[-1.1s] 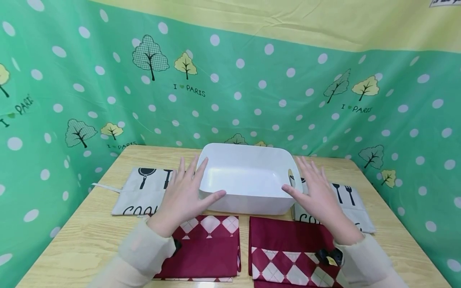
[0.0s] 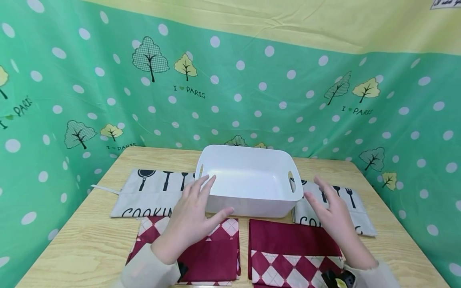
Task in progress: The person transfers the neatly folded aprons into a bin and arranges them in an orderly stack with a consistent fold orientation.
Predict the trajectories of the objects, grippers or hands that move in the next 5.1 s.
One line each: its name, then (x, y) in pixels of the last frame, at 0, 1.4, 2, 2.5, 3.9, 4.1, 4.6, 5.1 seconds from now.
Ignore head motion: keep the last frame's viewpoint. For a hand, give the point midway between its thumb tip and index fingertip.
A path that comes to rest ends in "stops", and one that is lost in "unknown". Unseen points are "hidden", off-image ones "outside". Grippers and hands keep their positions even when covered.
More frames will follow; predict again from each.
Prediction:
left hand: (220, 193) (236, 215) (242, 223) (246, 228) (251, 244) (252, 245) (253, 247) (257, 253)
right hand: (310, 184) (325, 205) (327, 213) (326, 220) (332, 242) (332, 244) (334, 248) (333, 249)

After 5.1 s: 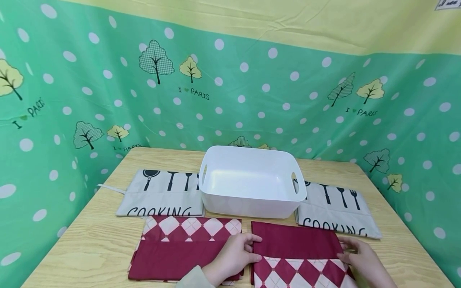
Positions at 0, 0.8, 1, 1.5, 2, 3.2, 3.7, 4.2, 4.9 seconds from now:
burgundy apron with diamond pattern: (298, 258) (299, 256) (298, 255) (298, 250) (297, 245) (289, 228) (284, 220) (278, 210) (271, 193)
left hand: (260, 253) (264, 252) (263, 250) (262, 247) (257, 240) (247, 222) (242, 212) (235, 196) (227, 180)
right hand: (337, 251) (336, 247) (336, 244) (339, 238) (339, 232) (331, 216) (328, 207) (322, 197) (314, 180)

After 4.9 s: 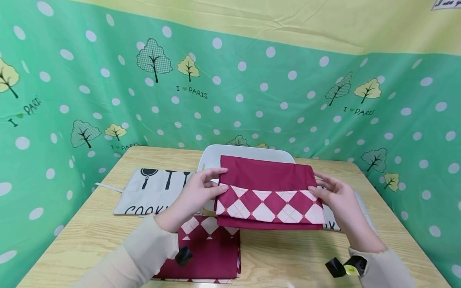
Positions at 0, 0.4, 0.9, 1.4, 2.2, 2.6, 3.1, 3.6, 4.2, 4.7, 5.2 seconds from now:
burgundy apron with diamond pattern: (268, 192) (264, 183) (261, 175) (258, 168) (254, 163) (252, 161) (252, 160) (250, 162) (249, 164) (242, 186) (242, 186)
left hand: (224, 179) (220, 171) (215, 161) (214, 152) (211, 150) (210, 148) (209, 149) (209, 150) stops
right hand: (311, 179) (306, 171) (303, 163) (299, 156) (291, 152) (290, 150) (290, 153) (287, 154) (286, 156) stops

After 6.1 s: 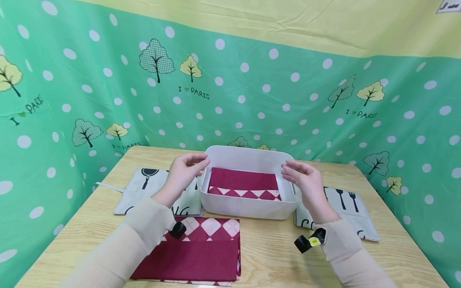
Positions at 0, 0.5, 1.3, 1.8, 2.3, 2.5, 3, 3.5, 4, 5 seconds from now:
left hand: (204, 158) (199, 163) (188, 178) (181, 185) (172, 190) (170, 193) (167, 200) (164, 208) (161, 214) (156, 219)
right hand: (283, 164) (283, 170) (276, 181) (273, 187) (266, 196) (264, 198) (259, 206) (252, 217) (247, 223) (246, 230)

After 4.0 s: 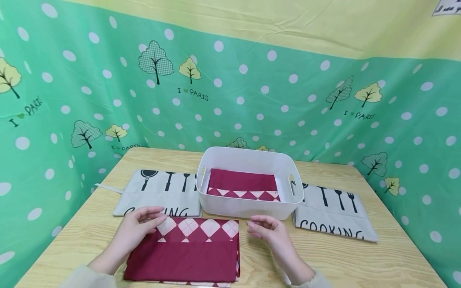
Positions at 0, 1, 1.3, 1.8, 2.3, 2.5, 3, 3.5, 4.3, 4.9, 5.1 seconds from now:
burgundy apron with diamond pattern: (185, 249) (185, 249) (185, 249) (185, 249) (185, 249) (185, 249) (184, 249) (191, 250) (193, 243) (197, 234) (198, 232)
left hand: (160, 215) (155, 220) (153, 221) (147, 222) (143, 223) (144, 225) (145, 228) (153, 231) (151, 226) (151, 217) (152, 215)
right hand: (247, 224) (245, 231) (244, 232) (244, 233) (238, 235) (237, 238) (234, 241) (233, 242) (237, 238) (244, 230) (247, 228)

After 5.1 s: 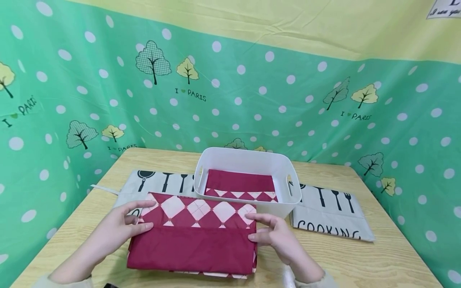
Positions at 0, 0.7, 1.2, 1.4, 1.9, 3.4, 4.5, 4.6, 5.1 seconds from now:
burgundy apron with diamond pattern: (196, 233) (201, 227) (208, 218) (211, 214) (216, 207) (240, 180) (245, 170) stops
left hand: (149, 216) (153, 209) (158, 199) (159, 194) (164, 188) (187, 165) (196, 155) (197, 155) (200, 156)
right hand: (245, 228) (251, 222) (258, 213) (261, 210) (266, 204) (290, 170) (293, 163) stops

